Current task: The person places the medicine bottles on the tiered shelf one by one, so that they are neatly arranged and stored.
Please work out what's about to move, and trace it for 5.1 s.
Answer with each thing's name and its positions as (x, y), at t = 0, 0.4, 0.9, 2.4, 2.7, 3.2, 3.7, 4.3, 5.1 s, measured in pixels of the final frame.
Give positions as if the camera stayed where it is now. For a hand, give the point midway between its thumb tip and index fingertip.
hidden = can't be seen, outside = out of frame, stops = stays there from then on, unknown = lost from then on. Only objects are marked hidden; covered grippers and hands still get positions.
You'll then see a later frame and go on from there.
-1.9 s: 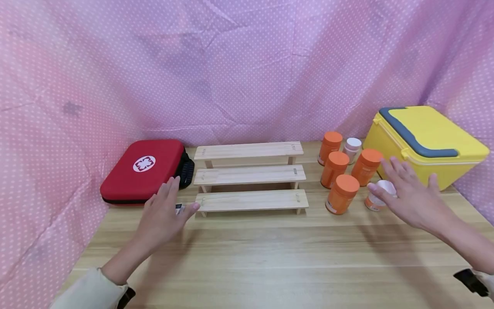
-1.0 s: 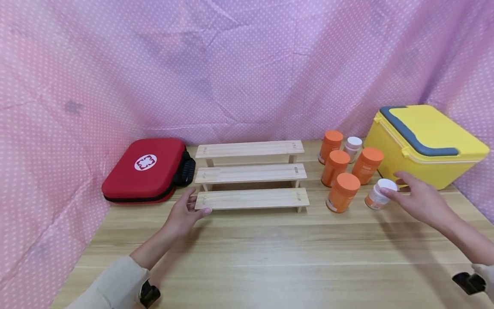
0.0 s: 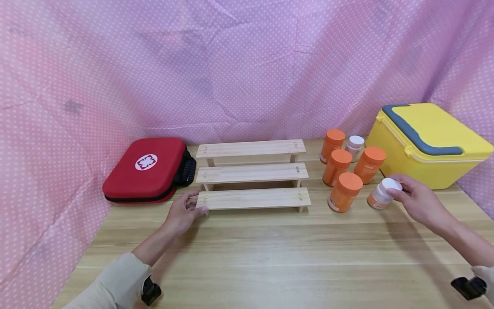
small white medicine bottle: (384, 193) (397, 169) (365, 135) (232, 136) stops
right hand: (389, 185) (406, 162) (373, 125) (225, 125) (226, 123) (280, 124) (347, 152) (348, 182) (347, 182)

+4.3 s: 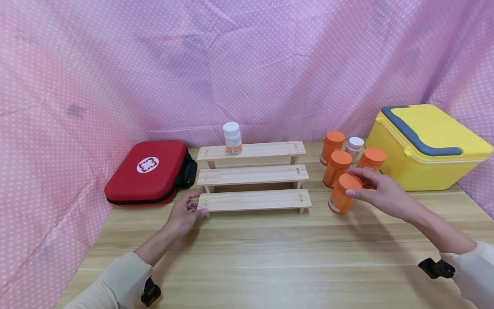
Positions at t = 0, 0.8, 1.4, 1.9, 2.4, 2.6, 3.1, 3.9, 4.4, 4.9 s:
orange medicine bottle: (345, 194) (345, 194) (345, 187) (333, 155) (291, 132) (279, 130) (271, 133) stops
right hand: (348, 183) (347, 183) (349, 177) (338, 143) (292, 116) (277, 115) (267, 122) (319, 135) (362, 151) (370, 155)

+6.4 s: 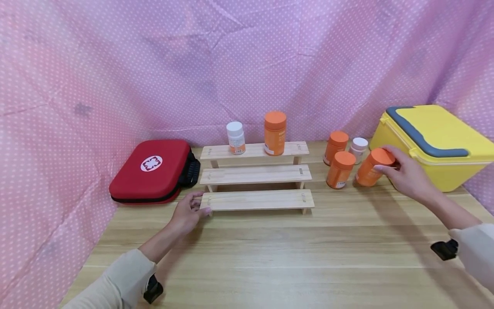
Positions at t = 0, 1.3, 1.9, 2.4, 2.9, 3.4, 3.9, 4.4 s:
orange medicine bottle: (374, 167) (254, 157) (237, 163) stops
right hand: (378, 160) (249, 148) (228, 154) (230, 151) (276, 158) (346, 151) (350, 158) (342, 159)

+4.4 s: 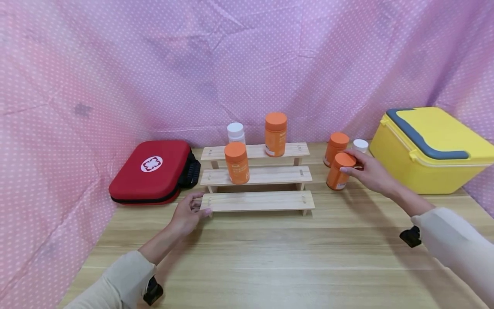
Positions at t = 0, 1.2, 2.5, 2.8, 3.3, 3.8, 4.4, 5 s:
orange medicine bottle: (340, 171) (337, 161) (277, 163) stops
right hand: (342, 160) (341, 150) (273, 153) (273, 153) (291, 155) (347, 155) (365, 136) (360, 138)

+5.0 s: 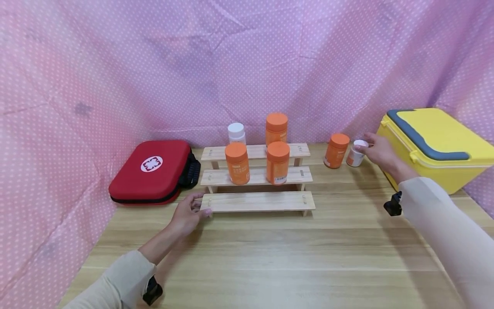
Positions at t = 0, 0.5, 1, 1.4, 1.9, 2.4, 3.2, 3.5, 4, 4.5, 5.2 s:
small white medicine bottle: (357, 153) (357, 153) (357, 153) (361, 154) (368, 163) (353, 176) (270, 202) (244, 196) (240, 195) stops
right hand: (361, 139) (359, 145) (358, 145) (363, 146) (371, 156) (356, 172) (265, 199) (238, 194) (231, 191) (231, 192) (269, 198)

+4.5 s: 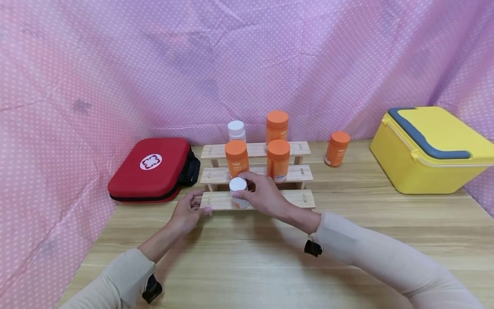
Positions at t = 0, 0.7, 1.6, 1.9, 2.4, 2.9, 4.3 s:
orange medicine bottle: (337, 149) (337, 149) (337, 149) (337, 149) (337, 149) (339, 150) (302, 186)
right hand: (231, 190) (269, 197) (346, 141) (339, 134) (336, 138) (340, 139) (300, 177)

